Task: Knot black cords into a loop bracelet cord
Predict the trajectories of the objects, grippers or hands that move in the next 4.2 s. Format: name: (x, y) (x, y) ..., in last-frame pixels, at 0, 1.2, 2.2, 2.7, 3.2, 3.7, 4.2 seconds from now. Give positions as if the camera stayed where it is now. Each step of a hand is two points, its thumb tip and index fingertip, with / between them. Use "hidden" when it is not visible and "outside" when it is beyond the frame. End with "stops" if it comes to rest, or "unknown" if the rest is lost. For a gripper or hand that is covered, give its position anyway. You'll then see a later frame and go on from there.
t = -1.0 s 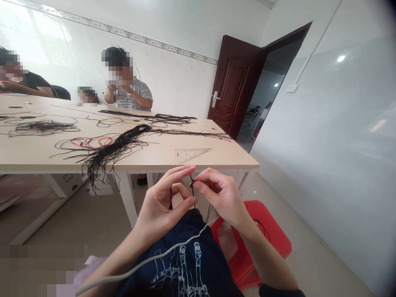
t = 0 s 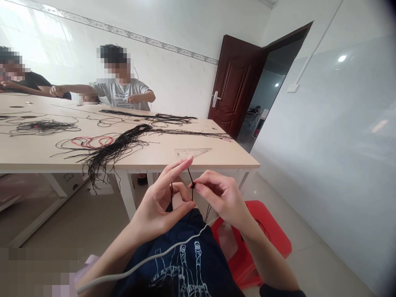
left hand: (194, 202)/(193, 159) (193, 193)/(193, 156) (192, 202)/(195, 157) (193, 192)/(183, 195) (191, 190)/(197, 187) (194, 193)/(193, 184) (192, 189)/(195, 185)
right hand: (196, 186)/(188, 190) (194, 187)/(191, 193) (196, 192)/(191, 200) (201, 189)/(194, 195) (201, 189)/(191, 198) (199, 192)/(193, 199) (201, 192)/(192, 199)

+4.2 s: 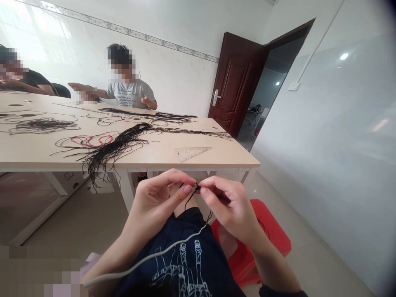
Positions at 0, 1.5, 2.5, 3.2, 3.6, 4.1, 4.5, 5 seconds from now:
thin black cord: (197, 188) (198, 189) (197, 189) (198, 188) (198, 187) (200, 194) (202, 194) (200, 201)
left hand: (192, 188)/(196, 184) (198, 199)/(199, 176) (198, 196)/(198, 183) (198, 196)/(197, 178) (196, 194)/(200, 182) (197, 194)/(204, 192) (193, 195)/(203, 191) (190, 200)/(196, 204)
right hand: (202, 191)/(193, 198) (202, 192)/(193, 197) (202, 191)/(194, 199) (202, 189)/(194, 199) (202, 189)/(189, 193) (203, 198)/(192, 200) (205, 197)/(196, 202) (204, 202)/(194, 207)

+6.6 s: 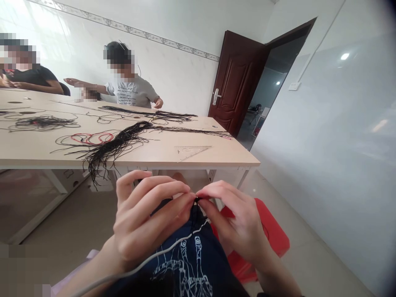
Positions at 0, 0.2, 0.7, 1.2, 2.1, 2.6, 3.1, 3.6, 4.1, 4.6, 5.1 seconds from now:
thin black cord: (197, 200) (197, 203) (198, 201) (201, 195) (198, 200) (199, 196) (192, 198) (189, 196) (190, 195) (189, 199) (190, 200)
left hand: (186, 202)/(194, 206) (188, 202)/(195, 205) (187, 202)/(193, 203) (194, 196)/(197, 199) (186, 193)/(194, 196) (190, 199)/(195, 201) (184, 193)/(184, 201) (170, 198)/(173, 182) (181, 193)/(172, 179) (189, 203)/(184, 191) (184, 196)/(180, 195)
right hand: (202, 206)/(193, 202) (200, 206)/(194, 205) (203, 204)/(196, 198) (206, 197)/(202, 199) (200, 201)/(200, 200) (198, 203)/(197, 192) (200, 203)/(195, 195) (204, 201)/(198, 197) (195, 206)/(190, 197) (196, 203)/(197, 203) (227, 175)/(230, 188)

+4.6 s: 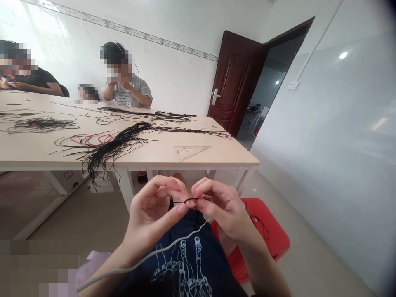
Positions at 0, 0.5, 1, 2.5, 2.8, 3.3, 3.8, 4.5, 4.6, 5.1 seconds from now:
thin black cord: (187, 200) (188, 201) (181, 196) (183, 200) (182, 203) (186, 210) (184, 212) (187, 214) stops
left hand: (187, 204)/(182, 192) (182, 197)/(179, 197) (177, 185)/(173, 184) (181, 201)/(174, 192) (167, 202)/(164, 194) (172, 203)/(176, 199) (184, 212)/(183, 207) (186, 214)/(190, 220) (186, 216)/(190, 219) (180, 213)/(183, 219)
right hand: (195, 204)/(195, 204) (225, 176)/(229, 188) (224, 165)/(223, 169) (188, 200)/(186, 202) (192, 197)/(190, 203) (195, 205)/(192, 210) (189, 210)/(185, 215) (192, 205)/(185, 215) (193, 205)/(186, 214) (201, 204)/(191, 212)

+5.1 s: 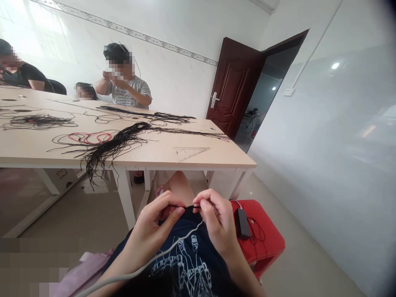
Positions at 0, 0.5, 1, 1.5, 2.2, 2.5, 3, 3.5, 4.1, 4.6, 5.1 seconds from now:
thin black cord: (190, 207) (186, 208) (188, 194) (194, 197) (186, 212) (186, 212) (186, 211) (187, 209) (187, 213) stops
left hand: (182, 207)/(185, 213) (181, 208)/(182, 214) (142, 187)/(149, 187) (118, 201)/(116, 189) (185, 212)/(185, 224) (184, 212)/(185, 222) (182, 212)/(184, 220) (175, 208)/(172, 201) (181, 214)/(185, 211) (184, 215)/(185, 219) (186, 212)/(186, 219)
right hand: (202, 199)/(192, 206) (189, 210)/(184, 213) (210, 198)/(207, 202) (209, 199)/(207, 204) (189, 215)/(184, 217) (190, 215)/(182, 220) (190, 215)/(186, 222) (195, 212)/(194, 219) (191, 217)/(188, 223) (190, 218)/(180, 225) (189, 217)/(186, 228)

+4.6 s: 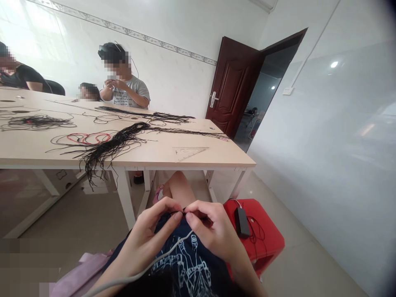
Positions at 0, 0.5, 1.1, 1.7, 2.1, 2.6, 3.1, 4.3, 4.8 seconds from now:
thin black cord: (184, 213) (185, 211) (183, 210) (184, 207) (185, 212) (188, 202) (194, 195) (179, 206) (179, 206)
left hand: (181, 214)/(182, 218) (183, 211)/(183, 219) (180, 207)/(178, 214) (174, 206)/(178, 207) (180, 208)/(186, 213) (181, 220)/(190, 217) (196, 225)/(199, 229) (176, 204)/(179, 192) (177, 204)/(182, 199)
right hand: (187, 217)/(178, 225) (187, 216)/(183, 227) (187, 211)/(181, 219) (188, 210)/(181, 216) (187, 210)/(184, 219) (190, 198)/(183, 206) (199, 185)/(195, 190) (182, 207)/(178, 212) (181, 209)/(176, 212)

